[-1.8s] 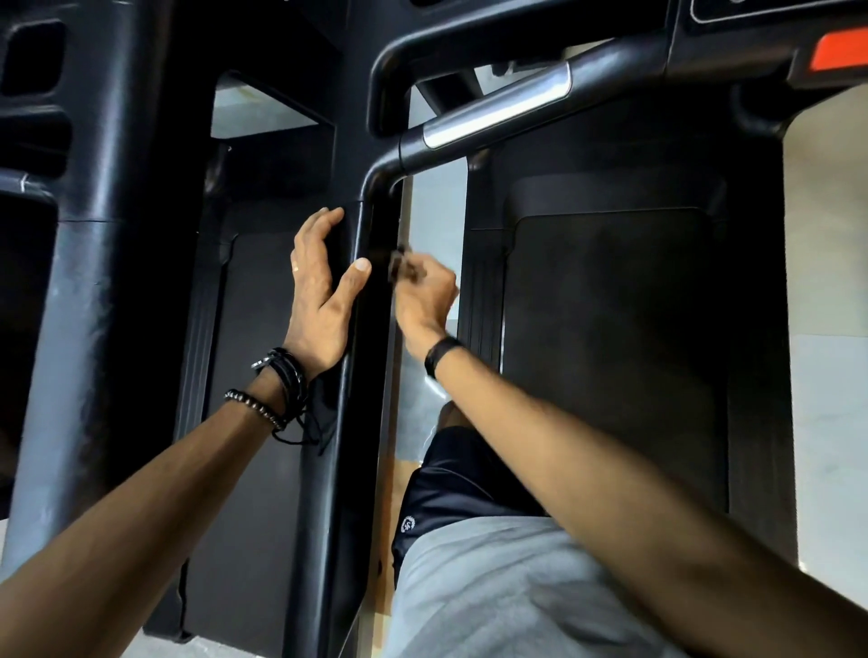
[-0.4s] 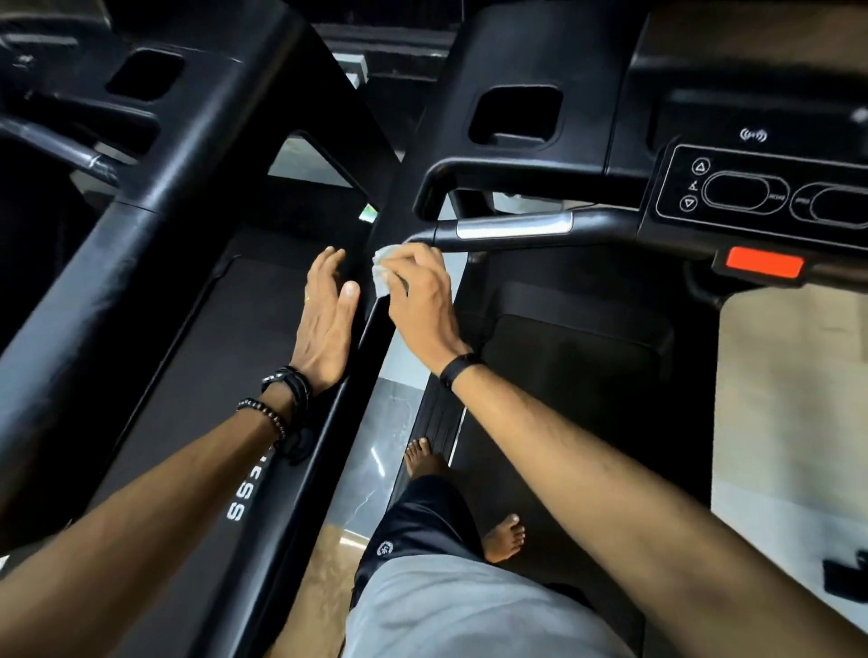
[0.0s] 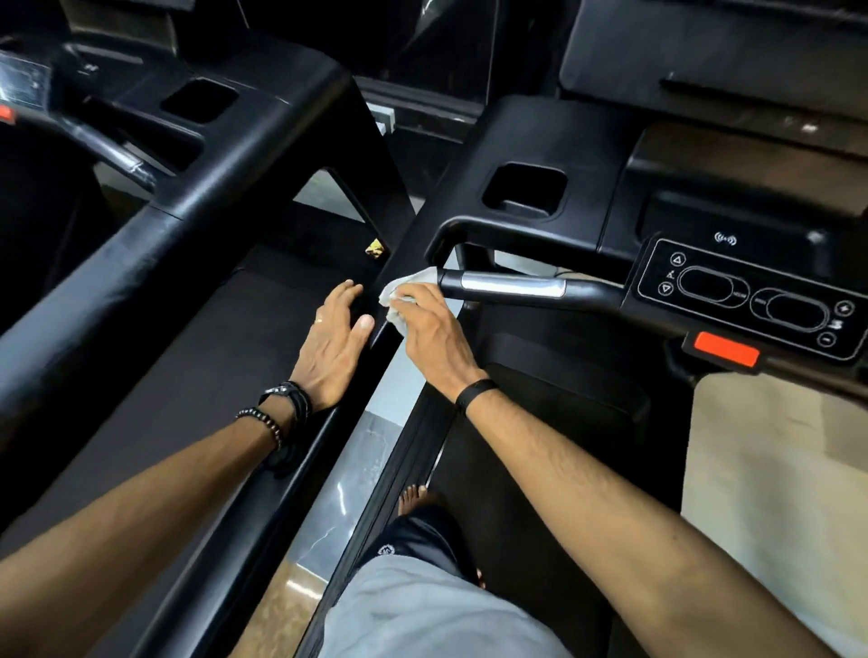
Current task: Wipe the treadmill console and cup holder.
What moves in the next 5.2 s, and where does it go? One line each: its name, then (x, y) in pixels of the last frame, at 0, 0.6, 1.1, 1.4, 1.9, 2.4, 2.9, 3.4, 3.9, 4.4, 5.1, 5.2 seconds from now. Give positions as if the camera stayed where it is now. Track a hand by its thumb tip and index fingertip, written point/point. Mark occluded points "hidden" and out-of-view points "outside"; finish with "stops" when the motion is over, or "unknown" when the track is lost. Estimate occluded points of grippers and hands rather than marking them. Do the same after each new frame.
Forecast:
white cleaning wipe: (404, 292) (495, 277) (594, 287) (488, 280) (548, 282) (463, 261) (611, 294) (495, 280) (478, 280) (405, 248) (399, 261) (385, 261)
left hand: (368, 314)/(360, 286) (425, 245)/(420, 233) (421, 233)/(426, 232) (420, 231)/(426, 233) (423, 232)/(427, 232) (427, 235)/(427, 233) (431, 235)/(427, 231) (434, 233)/(428, 230) (422, 226)/(428, 228) (355, 228)/(375, 232) (323, 239)/(345, 262) (326, 239)/(348, 262)
right hand: (408, 310)/(396, 303) (508, 302)/(485, 278) (602, 312)/(585, 285) (501, 282)/(494, 272) (569, 306)/(553, 275) (455, 305)/(440, 280) (605, 317)/(605, 294) (486, 307)/(475, 283) (480, 282)/(473, 268) (410, 266)/(405, 265) (407, 256)/(397, 267) (391, 261)/(390, 270)

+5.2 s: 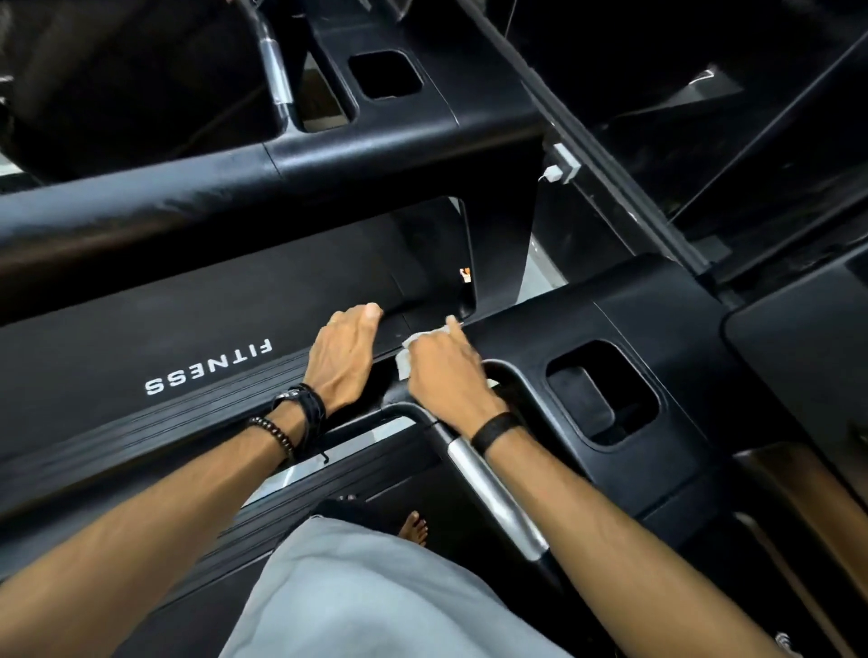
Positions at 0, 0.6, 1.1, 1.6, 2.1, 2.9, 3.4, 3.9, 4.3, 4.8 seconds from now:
white cleaning wipe: (408, 353) (391, 387) (432, 363) (440, 355) (415, 352) (410, 337) (407, 340) (413, 352) (471, 326) (525, 347)
left hand: (356, 305)/(376, 326) (375, 301)/(392, 324) (368, 292)/(387, 320) (368, 295)/(390, 333) (359, 336)/(365, 358) (354, 303)/(371, 335) (367, 307)/(382, 339) (399, 301)/(408, 333) (426, 327)/(417, 358) (429, 334)/(424, 354)
right hand: (412, 359)/(409, 362) (414, 390)/(400, 387) (449, 368)/(433, 363) (454, 353)/(443, 350) (417, 348)/(413, 358) (416, 335)/(423, 338) (417, 332)/(424, 337) (419, 353)/(421, 355) (459, 339)/(460, 343) (520, 362)/(513, 345)

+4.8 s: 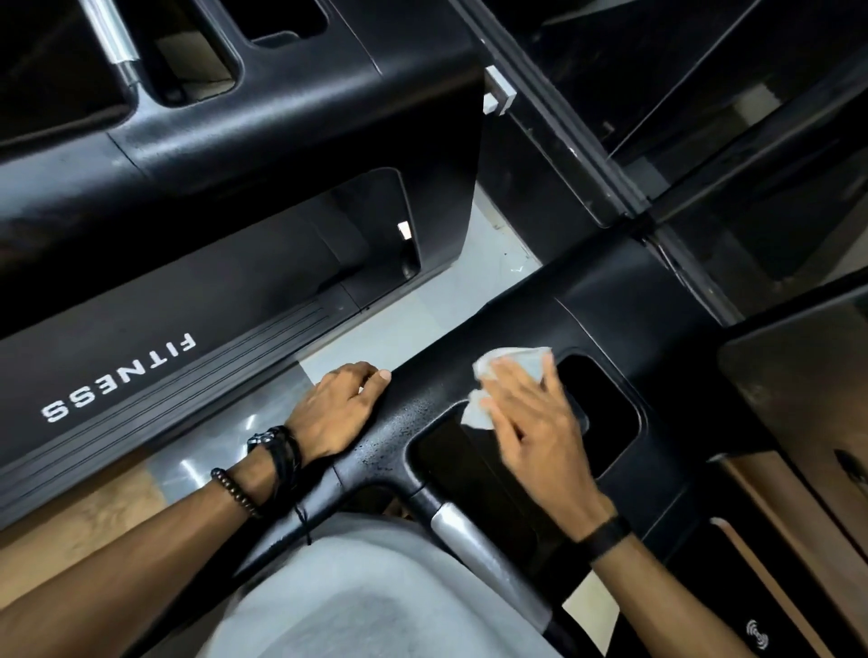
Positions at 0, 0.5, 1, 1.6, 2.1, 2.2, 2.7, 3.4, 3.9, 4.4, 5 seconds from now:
white cleaning wipe: (499, 379) (531, 350) (474, 336) (500, 327) (467, 323) (471, 321) (489, 311) (515, 298) (501, 348) (526, 432) (539, 451)
left hand: (385, 368)/(382, 385) (424, 357)/(417, 363) (425, 355)/(414, 363) (421, 355)/(409, 367) (418, 355)/(407, 366) (418, 355)/(407, 366) (418, 355)/(407, 367) (465, 333)/(453, 337) (475, 308)/(464, 320) (515, 328)/(493, 313) (521, 339)/(492, 309)
right hand: (496, 398)/(485, 376) (514, 361)/(509, 346) (466, 354)/(459, 349) (498, 330)/(486, 320) (469, 316)/(480, 334) (442, 325)/(456, 338) (442, 335)/(452, 346) (510, 304)/(498, 315) (506, 373)/(491, 353) (536, 446)/(526, 410) (528, 465)/(522, 447)

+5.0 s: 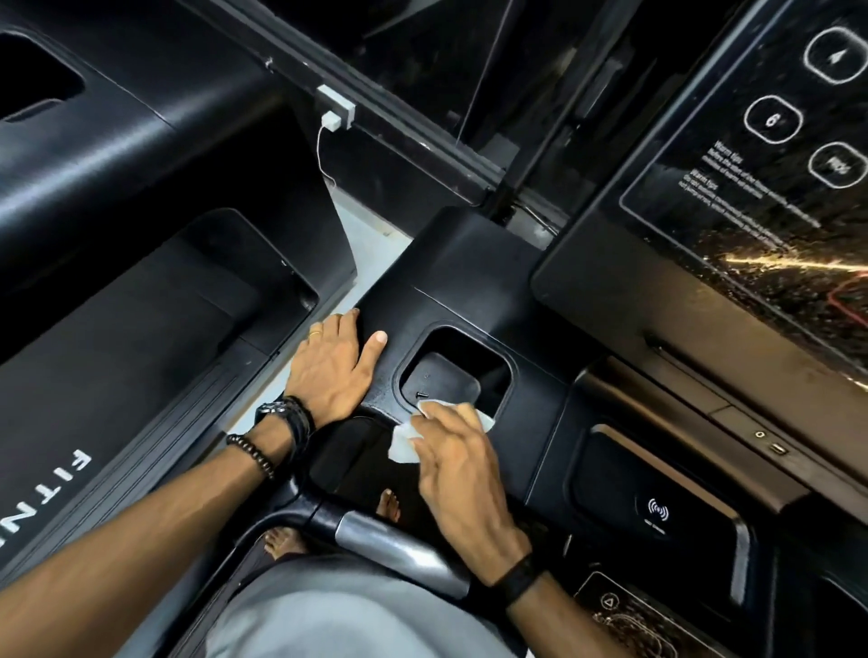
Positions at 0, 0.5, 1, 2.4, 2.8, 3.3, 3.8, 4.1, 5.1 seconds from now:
white cleaning wipe: (427, 429) (397, 412) (430, 428) (489, 464) (503, 437) (519, 398) (543, 353) (492, 351) (441, 268)
left hand: (380, 332)/(353, 313) (372, 329)/(353, 317) (373, 330)/(351, 323) (398, 316)/(385, 308) (395, 315)/(383, 307) (393, 313)/(384, 306) (392, 312)/(381, 307) (390, 311)/(381, 307) (347, 315)/(348, 311)
right hand: (421, 446)/(410, 431) (388, 440)/(373, 403) (399, 472)/(403, 451) (488, 456)/(478, 459) (503, 421)/(497, 424) (532, 404)/(523, 406) (549, 349)/(538, 356) (511, 346)/(499, 343) (421, 280)/(424, 292)

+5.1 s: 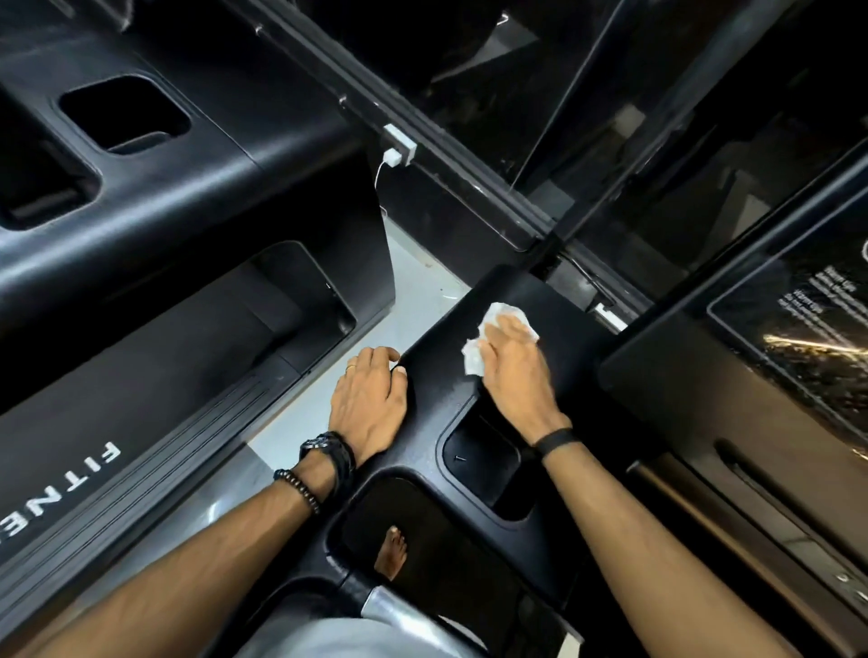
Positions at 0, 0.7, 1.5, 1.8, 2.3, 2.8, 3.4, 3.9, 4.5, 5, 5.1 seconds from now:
white cleaning wipe: (496, 332) (463, 328) (478, 310) (451, 319) (498, 270) (475, 281) (555, 292) (570, 311) (540, 325) (567, 335) (609, 336)
left hand: (398, 371)/(398, 362) (384, 375)/(380, 361) (397, 377)/(394, 365) (423, 358)/(415, 347) (425, 363)/(416, 351) (427, 363)/(417, 352) (436, 362)/(436, 340) (443, 363)/(445, 341) stops
right hand: (476, 343)/(475, 353) (455, 355)/(449, 347) (473, 330)/(469, 321) (455, 334)/(450, 324) (473, 288)/(481, 291) (461, 297)/(462, 307) (528, 316)/(542, 292) (547, 323)/(557, 309) (545, 369)/(532, 332) (519, 349)/(571, 337) (540, 338)/(595, 336)

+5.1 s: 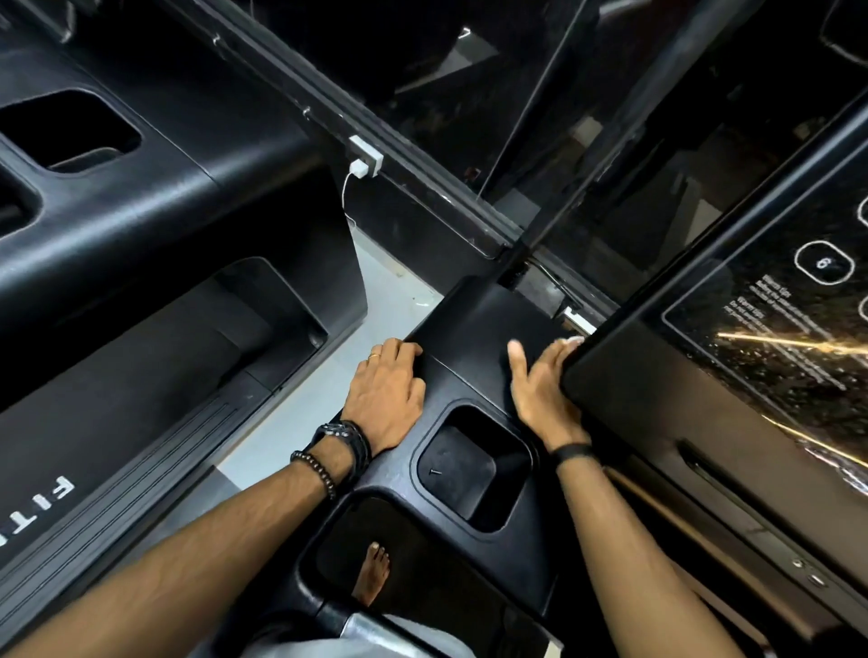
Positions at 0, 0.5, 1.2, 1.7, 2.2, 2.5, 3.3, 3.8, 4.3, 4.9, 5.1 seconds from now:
white cleaning wipe: (574, 342) (570, 344) (529, 385) (575, 423) (551, 386) (482, 389) (395, 369) (395, 383) (409, 496) (434, 562) (452, 571)
left hand: (414, 377)/(414, 354) (415, 377)/(413, 355) (416, 378)/(413, 355) (416, 377)/(413, 355) (415, 378)/(411, 357) (401, 383)/(400, 364) (369, 394)/(378, 378) (363, 390)/(376, 378) (381, 380)/(377, 384) (398, 380)/(387, 372) (423, 383)/(410, 366)
right hand: (508, 347)/(561, 342) (514, 346)/(559, 342) (478, 430)/(521, 387) (509, 437)/(566, 419) (500, 406)/(552, 387) (464, 439)/(485, 382) (393, 420)/(390, 384) (384, 435)/(386, 395) (385, 482)/(416, 493) (404, 502)/(422, 524) (421, 502)/(433, 524)

